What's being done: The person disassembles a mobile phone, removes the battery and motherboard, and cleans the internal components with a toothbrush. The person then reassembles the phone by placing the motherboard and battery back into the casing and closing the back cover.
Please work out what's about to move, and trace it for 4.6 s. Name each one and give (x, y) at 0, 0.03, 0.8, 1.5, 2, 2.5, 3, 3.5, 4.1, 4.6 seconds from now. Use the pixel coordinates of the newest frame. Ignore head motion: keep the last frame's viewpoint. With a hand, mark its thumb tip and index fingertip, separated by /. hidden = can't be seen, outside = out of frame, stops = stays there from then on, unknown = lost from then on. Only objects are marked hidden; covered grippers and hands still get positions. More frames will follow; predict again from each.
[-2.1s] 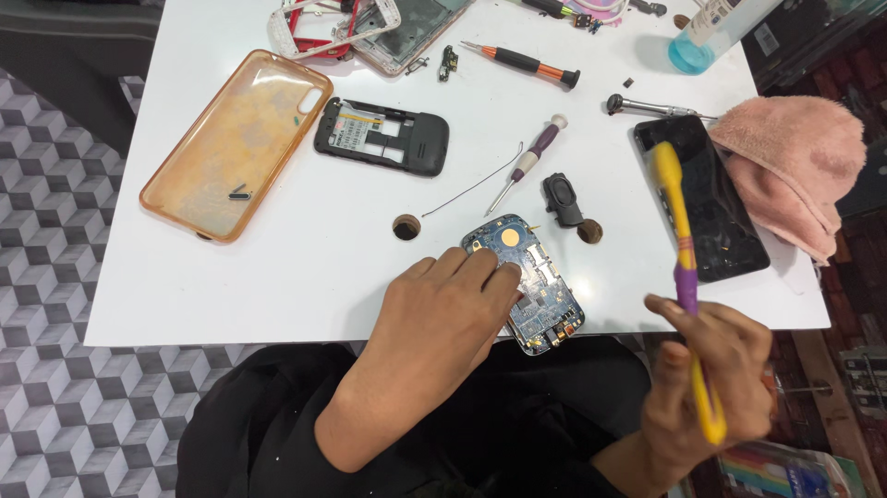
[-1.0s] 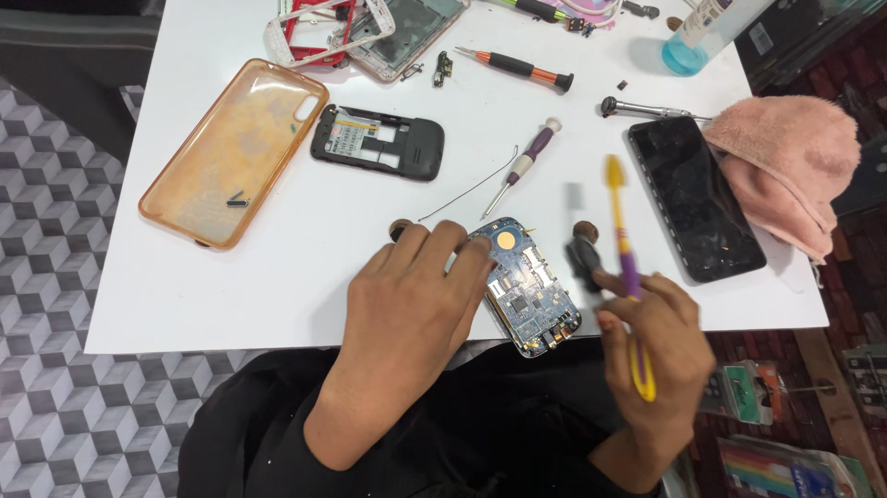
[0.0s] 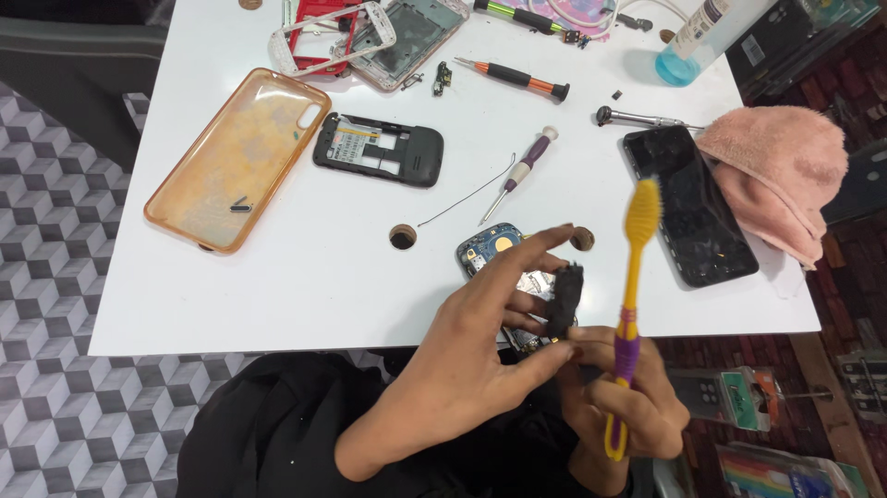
yellow and purple toothbrush: (628, 325) (627, 325) (607, 268) (593, 268) (594, 269) (592, 267) (594, 267) (594, 268) (597, 270) (584, 271)
small black speaker module: (565, 299) (568, 297) (488, 222) (498, 244) stops
left hand: (570, 348)/(565, 223) (569, 347)/(563, 220) (467, 244)/(488, 220) (475, 253)/(494, 233) (476, 244)/(484, 219) (486, 264)/(482, 241) (492, 272)/(469, 248) (491, 268)/(471, 242) outside unknown
right hand: (558, 346)/(594, 389) (555, 346)/(591, 388) (549, 314)/(577, 318) (547, 312)/(570, 320) (549, 312)/(571, 320) (547, 311)/(569, 319) (548, 312)/(571, 319) (549, 312)/(572, 320) (551, 313)/(574, 323) (526, 358)/(564, 328)

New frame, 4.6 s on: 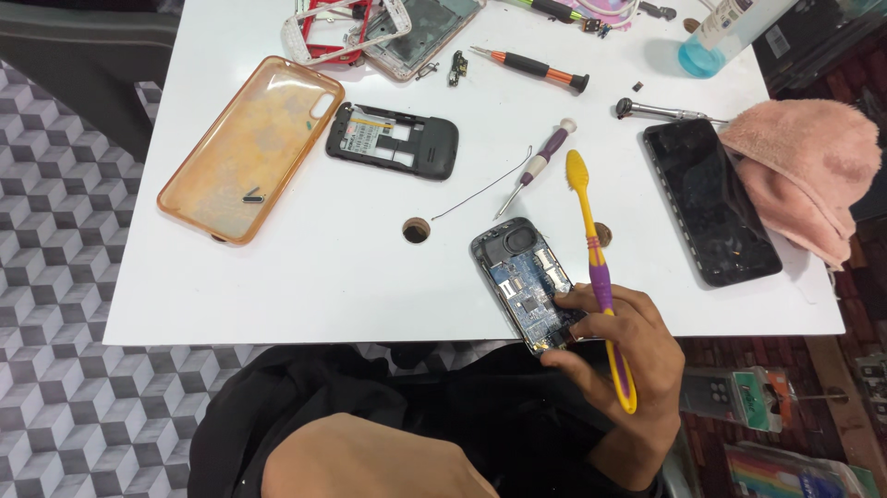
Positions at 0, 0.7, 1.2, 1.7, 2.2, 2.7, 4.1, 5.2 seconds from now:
yellow and purple toothbrush: (599, 268) (586, 283) (590, 282) (572, 296) (556, 285) (595, 298) (630, 229) (620, 217)
small black speaker module: (510, 242) (510, 242) (505, 237) (512, 236) (508, 224) stops
phone body with blue motherboard: (528, 286) (526, 287) (524, 284) (522, 288) (514, 277) (522, 276) (522, 273) (514, 275)
right hand: (537, 355)/(577, 325) (558, 351)/(575, 332) (559, 336)/(574, 327) (537, 360)/(571, 345) (507, 345)/(544, 333) (639, 405)/(583, 308) (630, 280)/(631, 261) (623, 272)/(629, 248)

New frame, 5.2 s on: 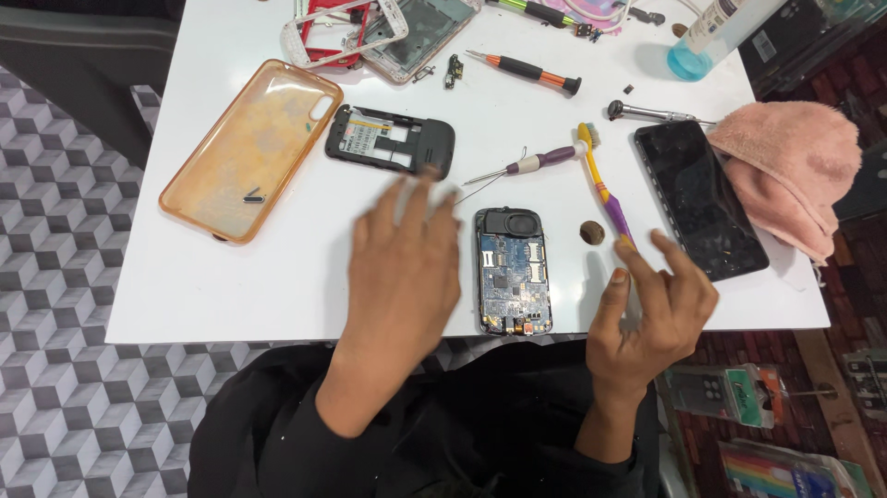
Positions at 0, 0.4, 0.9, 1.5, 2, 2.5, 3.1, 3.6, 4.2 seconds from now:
black phone back housing with label: (389, 141) (377, 169) (376, 161) (521, 244) (489, 262) (496, 262) (512, 267) stops
left hand: (455, 232)/(448, 184) (404, 217)/(394, 181) (383, 207)/(386, 192) (533, 283)/(505, 258) (498, 249)/(469, 227) (501, 269)/(476, 235) (516, 309)/(516, 229) (514, 358)/(499, 210) (511, 371)/(498, 196)
right hand: (617, 265)/(622, 242) (619, 266)/(630, 243) (623, 267)/(627, 246) (620, 267)/(622, 244) (621, 268)/(621, 246) (551, 319)/(575, 279) (531, 324)/(544, 298) (532, 332)/(540, 304) (539, 330)/(549, 303)

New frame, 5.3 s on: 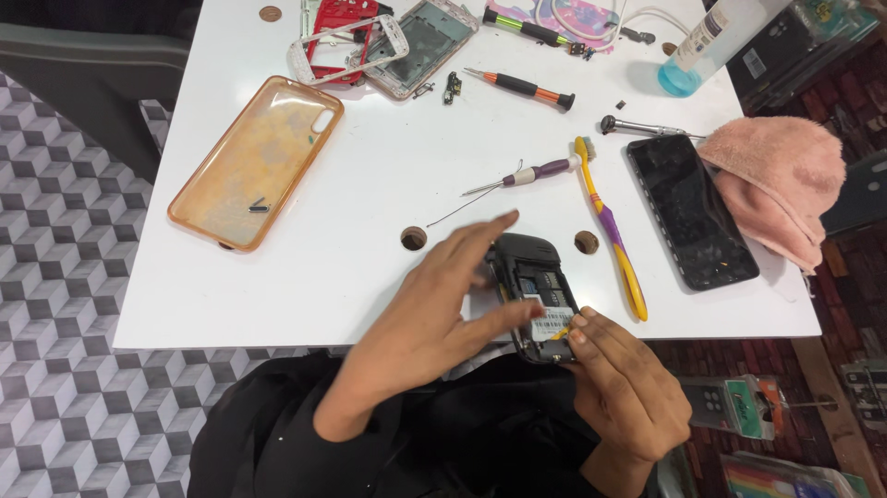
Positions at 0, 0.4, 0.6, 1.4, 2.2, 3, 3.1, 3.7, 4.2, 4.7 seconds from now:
phone body with blue motherboard: (534, 299) (521, 292) (525, 284) (610, 353) (598, 357) (590, 355) (593, 350) (582, 351) (595, 353) (605, 356)
black phone back housing with label: (536, 296) (520, 289) (523, 282) (612, 366) (602, 375) (589, 371) (589, 361) (572, 361) (589, 363) (596, 368)
left hand: (536, 316)/(509, 213) (512, 244)/(504, 199) (524, 265)/(530, 227) (606, 381)/(653, 349) (641, 397)/(647, 367) (617, 397)/(630, 344) (612, 393)/(617, 318) (621, 405)/(601, 339) (621, 401)/(601, 345) (620, 400)/(615, 355)
right hand: (563, 336)/(577, 329) (542, 347)/(546, 348) (528, 338)/(542, 335) (652, 367)/(677, 337) (660, 402)/(634, 357) (625, 383)/(627, 343) (624, 381)/(625, 343) (604, 387)/(617, 364) (616, 387)/(629, 343) (632, 391)/(638, 355)

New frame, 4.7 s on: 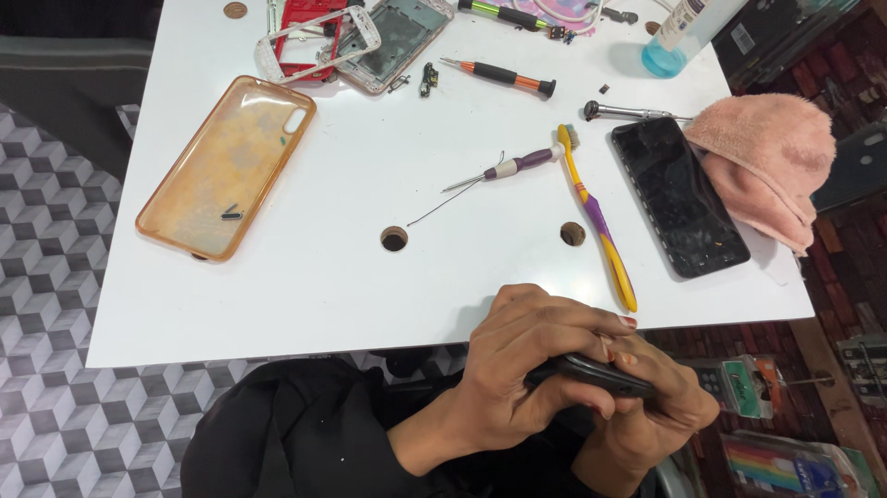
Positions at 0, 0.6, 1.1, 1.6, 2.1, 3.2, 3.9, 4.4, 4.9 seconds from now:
phone body with blue motherboard: (582, 367) (497, 267) (495, 256) (494, 261) (491, 256) (493, 280) (476, 305) (489, 320) (492, 316)
black phone back housing with label: (581, 372) (497, 267) (495, 256) (494, 261) (491, 256) (493, 280) (476, 305) (489, 320) (492, 316)
left hand: (601, 411)/(598, 359) (451, 231)/(471, 222) (443, 226)/(462, 199) (438, 222)/(458, 192) (444, 225)/(457, 192) (488, 258)/(486, 238) (496, 268)/(503, 238) (513, 302)/(524, 266) (514, 296)/(526, 266)
right hand: (621, 392)/(626, 354) (508, 328)/(557, 276) (500, 322)/(559, 266) (494, 327)/(553, 273) (489, 328)/(546, 281) (496, 337)/(545, 316) (528, 336)/(532, 294) (539, 359)/(522, 324) (545, 347)/(540, 316)

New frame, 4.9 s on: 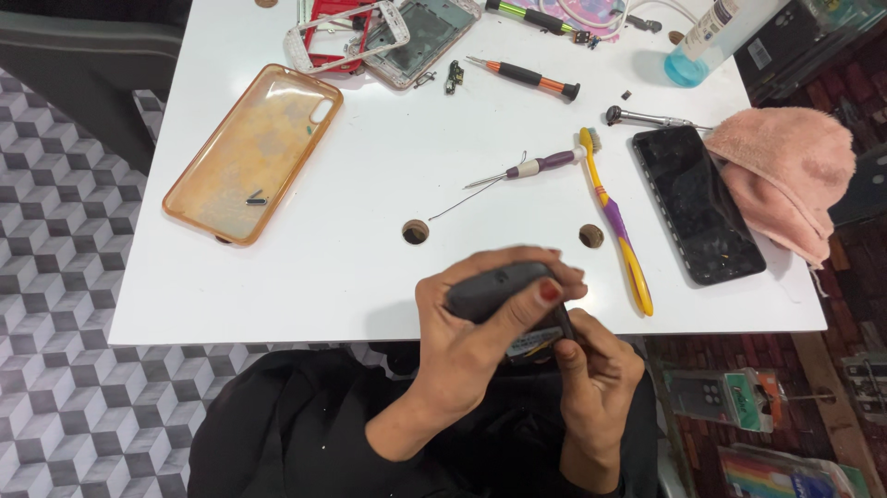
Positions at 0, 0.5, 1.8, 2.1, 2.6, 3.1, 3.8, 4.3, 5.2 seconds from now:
phone body with blue motherboard: (513, 308) (521, 286) (560, 291) (571, 294) (567, 286) (580, 305) (582, 340) (587, 342) (551, 320)
black phone back housing with label: (513, 308) (521, 286) (560, 291) (571, 294) (567, 286) (580, 305) (582, 346) (587, 347) (551, 325)
left hand: (545, 287)/(554, 258) (475, 227)/(501, 192) (541, 261)/(574, 211) (559, 277)/(579, 216) (537, 257)/(529, 308) (570, 315)/(548, 331) (620, 365)/(603, 302) (615, 387)/(625, 321) (575, 339)/(580, 299)
right hand: (561, 342)/(555, 312) (522, 372)/(521, 345) (562, 357)/(548, 346) (573, 355)/(555, 341) (594, 351)/(564, 344) (610, 350)/(576, 325) (619, 359)/(605, 317) (633, 359)/(612, 307) (626, 345)/(582, 316)

